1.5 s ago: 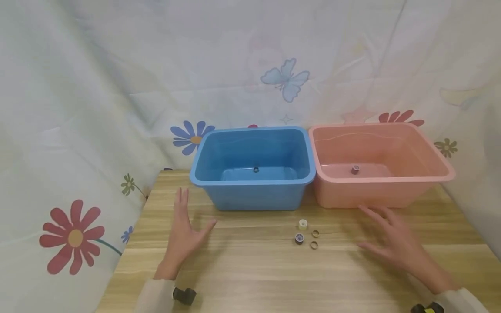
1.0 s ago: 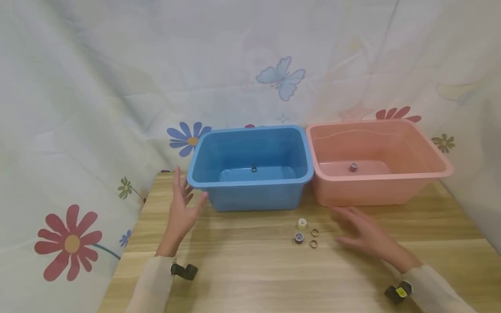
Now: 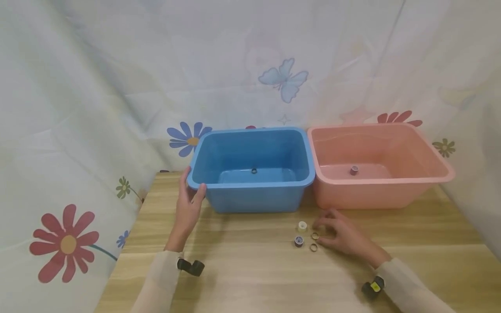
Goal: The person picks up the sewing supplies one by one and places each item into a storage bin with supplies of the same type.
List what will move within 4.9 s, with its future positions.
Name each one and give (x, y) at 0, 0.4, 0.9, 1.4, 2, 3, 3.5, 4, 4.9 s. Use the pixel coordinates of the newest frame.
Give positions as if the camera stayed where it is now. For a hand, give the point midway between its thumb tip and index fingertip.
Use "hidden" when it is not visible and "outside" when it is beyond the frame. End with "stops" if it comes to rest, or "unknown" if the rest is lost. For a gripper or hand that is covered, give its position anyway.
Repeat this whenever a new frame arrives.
metal thimble ring: (315, 236) (314, 236) (316, 236) (325, 224) (326, 207) (305, 167) (290, 154) (277, 144) (268, 137)
right hand: (309, 232) (309, 234) (310, 234) (318, 224) (322, 208) (301, 168) (286, 157) (273, 146) (264, 140)

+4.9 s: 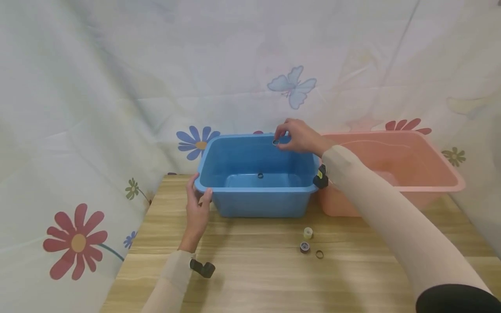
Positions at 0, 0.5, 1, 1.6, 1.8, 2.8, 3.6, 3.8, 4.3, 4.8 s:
metal thimble ring: (276, 142) (280, 184) hidden hidden hidden hidden hidden hidden hidden hidden
right hand: (272, 145) (269, 139) (272, 140) (280, 143) (286, 144) (321, 169) (336, 220) (332, 226) (317, 241) (312, 247)

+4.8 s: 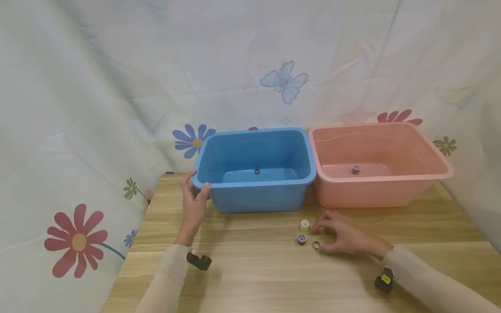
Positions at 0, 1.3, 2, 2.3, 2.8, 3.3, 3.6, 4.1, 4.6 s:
metal thimble ring: (316, 245) (315, 243) (322, 236) (323, 231) (322, 221) (318, 205) (317, 191) (314, 177) (305, 161)
right hand: (309, 239) (310, 241) (316, 232) (317, 229) (317, 219) (313, 206) (311, 193) (308, 175) (300, 161)

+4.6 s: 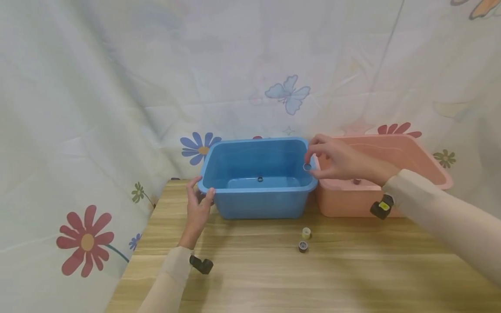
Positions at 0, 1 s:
metal thimble ring: (307, 167) (292, 150)
right hand: (302, 168) (288, 153)

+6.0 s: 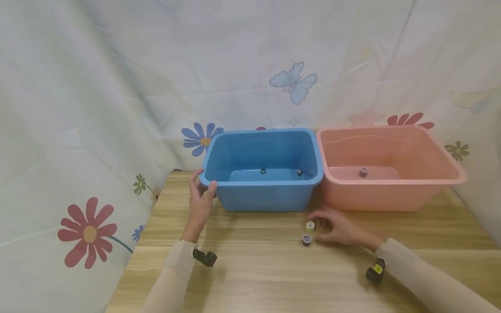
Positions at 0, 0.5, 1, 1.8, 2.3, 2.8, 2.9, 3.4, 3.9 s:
yellow thread spool: (310, 227) (316, 228) (319, 227) (319, 227) (319, 227) (325, 215) (327, 210) (340, 167) (351, 135)
right hand: (304, 227) (306, 228) (309, 226) (309, 227) (310, 228) (315, 218) (317, 213) (330, 169) (339, 140)

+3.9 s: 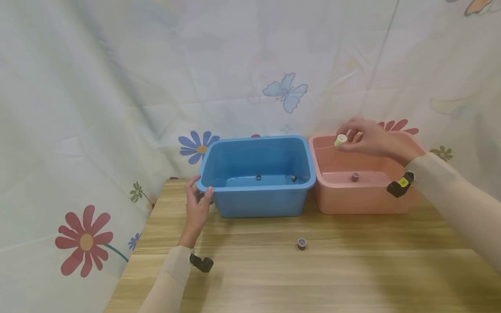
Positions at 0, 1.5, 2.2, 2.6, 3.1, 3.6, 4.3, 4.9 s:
yellow thread spool: (341, 140) (334, 175) stops
right hand: (330, 145) (340, 133) (332, 135) (324, 141) (316, 161) (315, 191) (299, 221) (293, 233)

